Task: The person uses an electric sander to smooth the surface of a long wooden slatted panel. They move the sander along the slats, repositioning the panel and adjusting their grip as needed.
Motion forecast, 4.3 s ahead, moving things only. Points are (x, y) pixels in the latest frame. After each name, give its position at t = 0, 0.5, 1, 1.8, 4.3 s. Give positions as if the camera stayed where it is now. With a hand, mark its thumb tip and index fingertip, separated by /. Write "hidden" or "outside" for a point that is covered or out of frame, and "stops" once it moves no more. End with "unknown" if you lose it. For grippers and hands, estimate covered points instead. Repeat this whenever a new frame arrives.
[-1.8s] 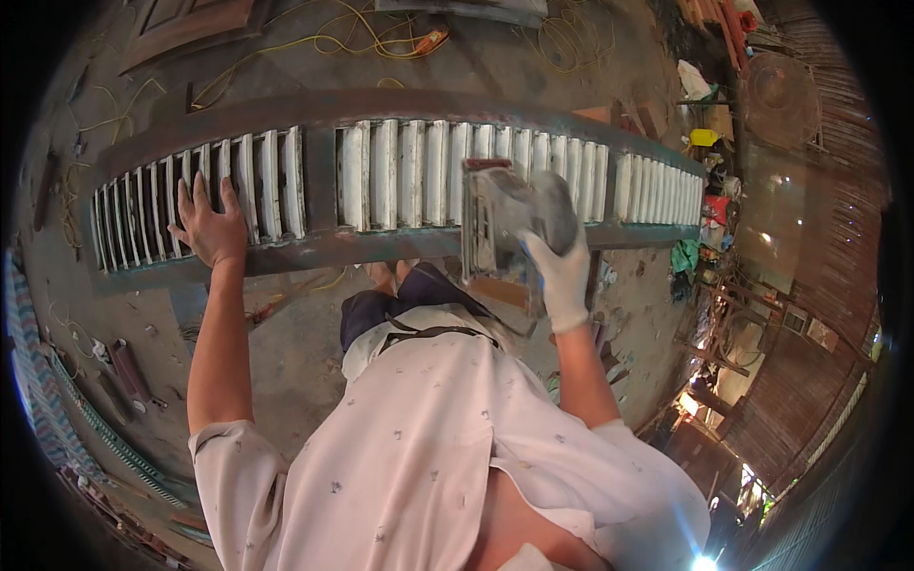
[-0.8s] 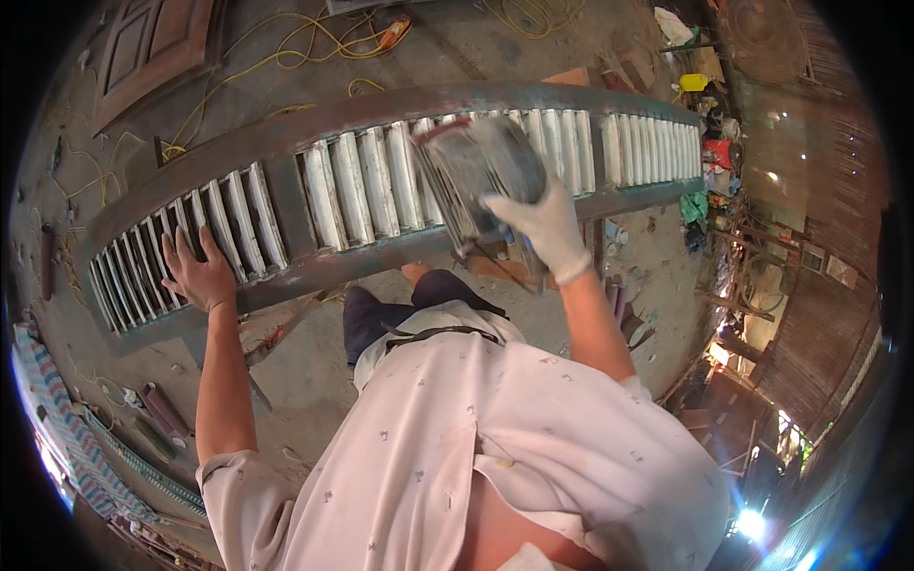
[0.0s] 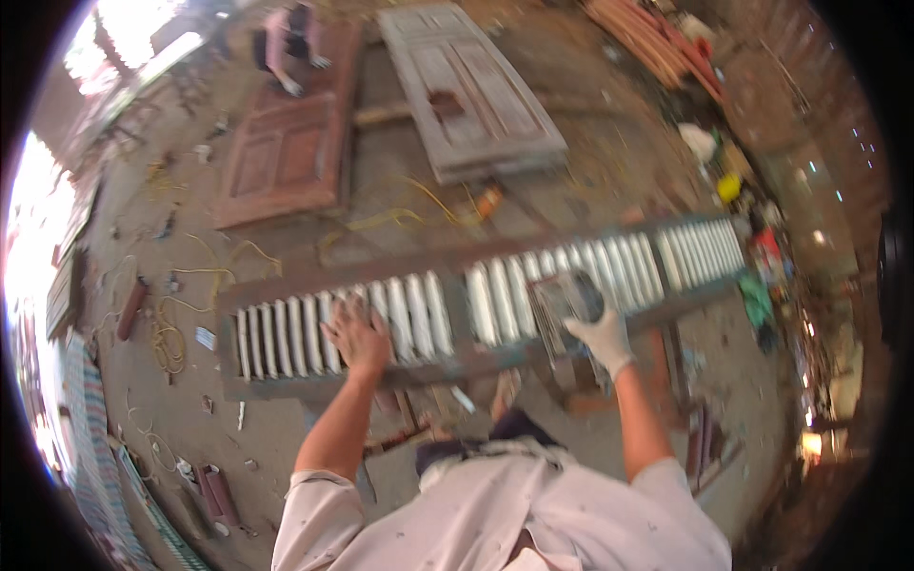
gray electric sander: (567, 314) (591, 332) (596, 331) (562, 314) (544, 310)
right hand: (568, 321)/(584, 292) (593, 330)/(605, 298) (614, 327)/(612, 321) (562, 330)/(587, 300) (542, 320)/(564, 295)

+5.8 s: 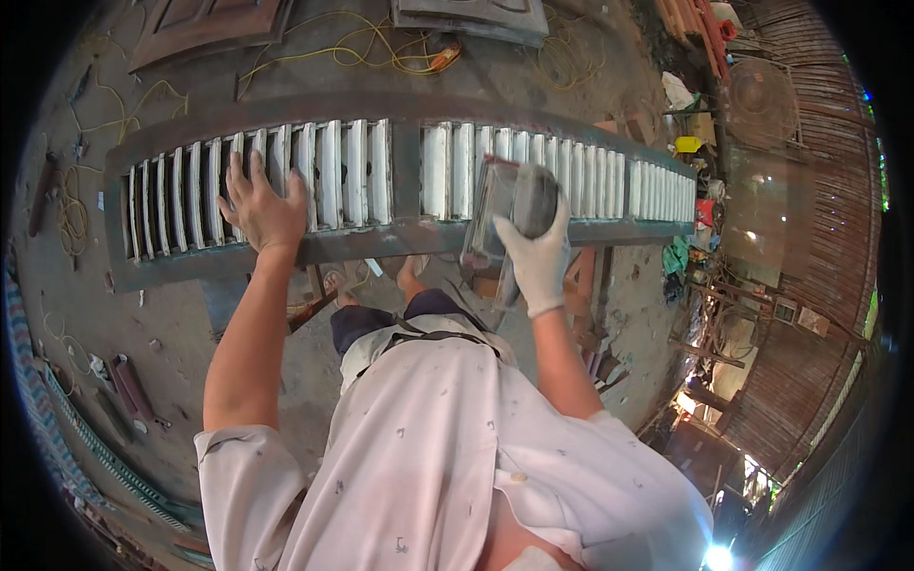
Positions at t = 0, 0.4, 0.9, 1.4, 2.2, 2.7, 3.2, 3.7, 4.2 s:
gray electric sander: (514, 214) (516, 214) (523, 223) (534, 134) (538, 161) (489, 208) (483, 219) (455, 144) (372, 122)
left hand: (290, 174)/(255, 154) (285, 175)/(252, 152) (280, 172)/(247, 150) (281, 171)/(248, 148) (279, 170)/(247, 147) (285, 172)/(251, 149) (287, 172)/(251, 150) (300, 203)/(266, 166) (249, 258)/(229, 234)
right hand: (500, 228)/(546, 198) (538, 216)/(547, 190) (545, 220)/(549, 196) (536, 136)/(569, 113) (563, 164)/(561, 155) (504, 222)/(518, 190) (484, 228)/(512, 193) (452, 144)/(488, 113) (360, 127)/(410, 74)

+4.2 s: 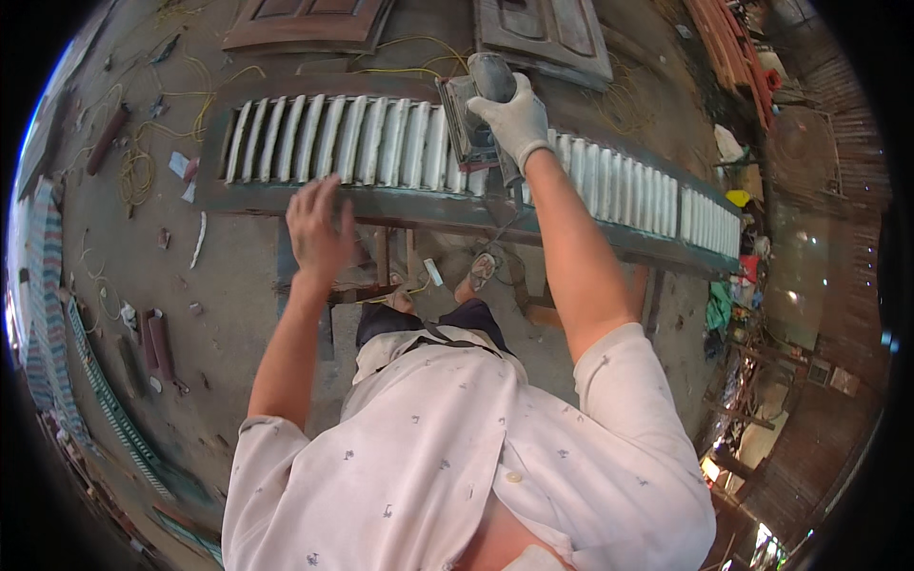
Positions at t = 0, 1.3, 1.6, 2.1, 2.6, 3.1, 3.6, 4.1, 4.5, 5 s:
gray electric sander: (478, 111) (288, 121) (267, 130) (283, 149) (292, 170) (237, 206) (230, 136) (226, 129) (221, 174) (472, 184)
left hand: (343, 210)/(332, 180) (283, 299)/(279, 304) (276, 293)/(288, 304) (277, 293)/(284, 301) (296, 151)/(239, 150) (220, 178)/(196, 162) (234, 100)/(220, 73) (239, 96)/(236, 63) (230, 169)/(217, 124) (235, 140)/(210, 124)
right hand: (471, 110)/(510, 81) (285, 132)/(296, 83) (269, 144)/(278, 92) (283, 158)/(297, 99) (291, 210)/(298, 143) (239, 271)/(252, 230) (195, 178)/(208, 164) (192, 172)/(199, 154) (194, 228)/(205, 215) (450, 213)/(480, 209)

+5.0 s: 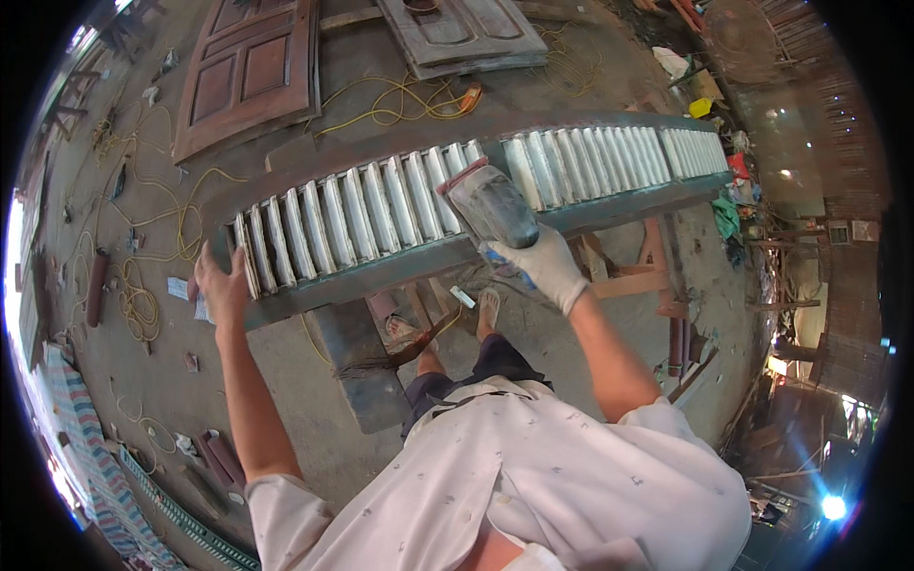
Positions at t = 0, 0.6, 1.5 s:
gray electric sander: (491, 214) (496, 216) (468, 149)
left hand: (243, 251)/(210, 244) (232, 264)/(211, 276) (216, 259)/(205, 263)
right hand: (486, 250)/(505, 233) (497, 219)/(528, 166) (474, 141)/(497, 115)

